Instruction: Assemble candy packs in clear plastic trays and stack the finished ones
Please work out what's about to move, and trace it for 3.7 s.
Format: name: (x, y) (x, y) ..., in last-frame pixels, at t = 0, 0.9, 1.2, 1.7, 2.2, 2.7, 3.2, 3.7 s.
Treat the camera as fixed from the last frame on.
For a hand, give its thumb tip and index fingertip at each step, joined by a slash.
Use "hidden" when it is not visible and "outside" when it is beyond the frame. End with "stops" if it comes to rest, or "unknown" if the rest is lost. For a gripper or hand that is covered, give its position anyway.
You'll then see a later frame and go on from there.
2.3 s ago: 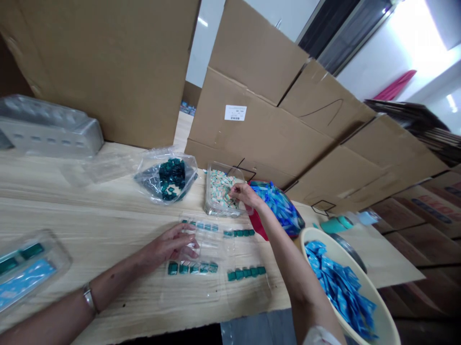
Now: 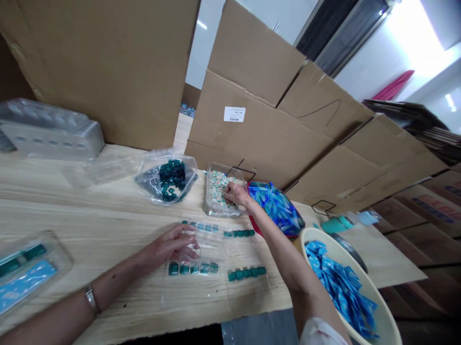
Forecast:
small white candy pieces: hidden hidden hidden (227, 198) (191, 243) (187, 249) stops
left hand: (194, 236)/(196, 230) (195, 237)/(196, 231) (194, 238)/(196, 231) (191, 231)/(195, 227) (188, 229)/(193, 228) (189, 232)/(192, 230) (188, 228)/(195, 224) (190, 228)/(195, 225)
right hand: (227, 196)/(227, 194) (226, 196)/(229, 194) (225, 200)/(228, 198) (226, 198)/(229, 197) (192, 243)/(193, 242) (192, 244)/(190, 246) (215, 209)/(214, 212) (236, 201)/(234, 203)

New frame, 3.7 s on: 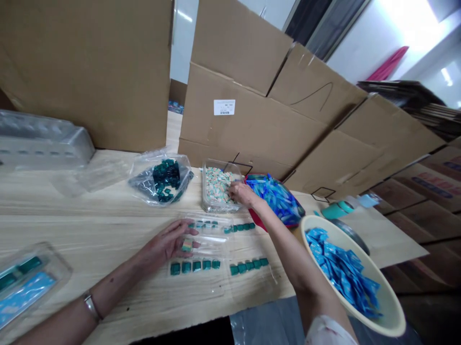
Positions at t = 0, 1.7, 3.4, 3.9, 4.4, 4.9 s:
clear plastic tray: (205, 239) (206, 240) (210, 246) (207, 244) (198, 231) (100, 343)
clear lid with green candies: (196, 267) (196, 267) (196, 267) (196, 267) (196, 267) (199, 290)
small white candy pieces: (187, 246) (194, 255) (198, 263) (191, 261) (179, 260) outside
blue stick packet: hidden hidden (212, 230) (206, 225) (197, 213) (95, 306)
light blue sachet: hidden hidden hidden (222, 245) (210, 241) outside
left hand: (186, 227)/(192, 224) (188, 231)/(193, 224) (191, 235)/(195, 230) (188, 230)/(193, 226) (171, 217)/(180, 213) (50, 340)/(72, 308)
right hand: (233, 196)/(231, 199) (268, 207)/(269, 202) unknown

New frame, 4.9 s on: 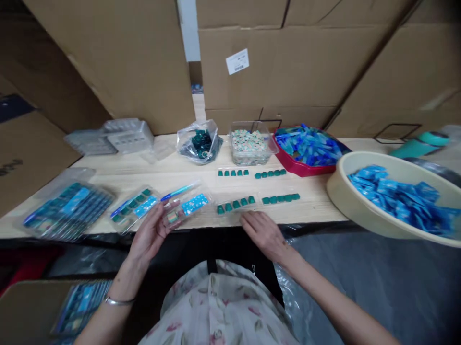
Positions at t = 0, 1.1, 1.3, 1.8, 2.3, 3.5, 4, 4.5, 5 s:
clear plastic tray: (185, 206) (203, 207) (205, 205) (146, 207) (135, 210) stops
clear lid with green candies: (236, 205) (199, 199) (200, 199) (139, 201) (131, 205) stops
small white candy pieces: (172, 218) (181, 225) (173, 229) (101, 232) (103, 225) hidden (118, 219) (118, 219) hidden
blue stick packet: (179, 193) (185, 200) (184, 197) (118, 204) (114, 204) (118, 203) stops
light blue sachet: (194, 204) (211, 205) (211, 205) (152, 206) (142, 209) hidden (142, 210) stops
clear plastic tray: (160, 152) (160, 152) (160, 152) (160, 152) (160, 152) (182, 150) (237, 177) (237, 171) (233, 186)
left hand: (165, 207)/(170, 200) (180, 212)/(186, 206) (185, 215)/(186, 207) (97, 217)/(113, 225) (104, 219)/(104, 231) (183, 162)/(188, 155) (213, 156)/(215, 150) (215, 139)/(223, 143) (225, 169)/(229, 168)
right hand: (246, 226)/(238, 220) (209, 209)/(215, 212) (220, 202)/(228, 192) (151, 192)/(151, 190) (142, 198)/(147, 186) (236, 181)/(240, 165) (263, 175)/(263, 167) (254, 178)/(244, 173) (263, 181)/(250, 178)

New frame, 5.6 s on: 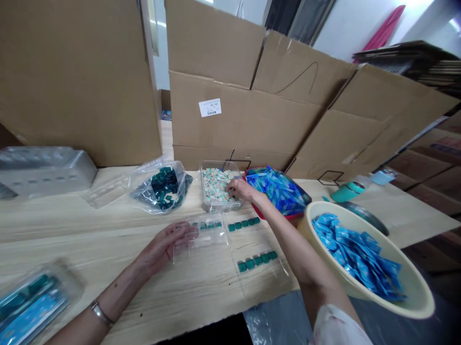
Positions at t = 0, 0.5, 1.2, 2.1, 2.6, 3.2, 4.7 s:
right hand: (231, 195)/(227, 194) (230, 198)/(229, 197) (231, 199)/(228, 199) (235, 199)/(233, 202) (224, 190)/(223, 188) (224, 189)/(224, 188) unknown

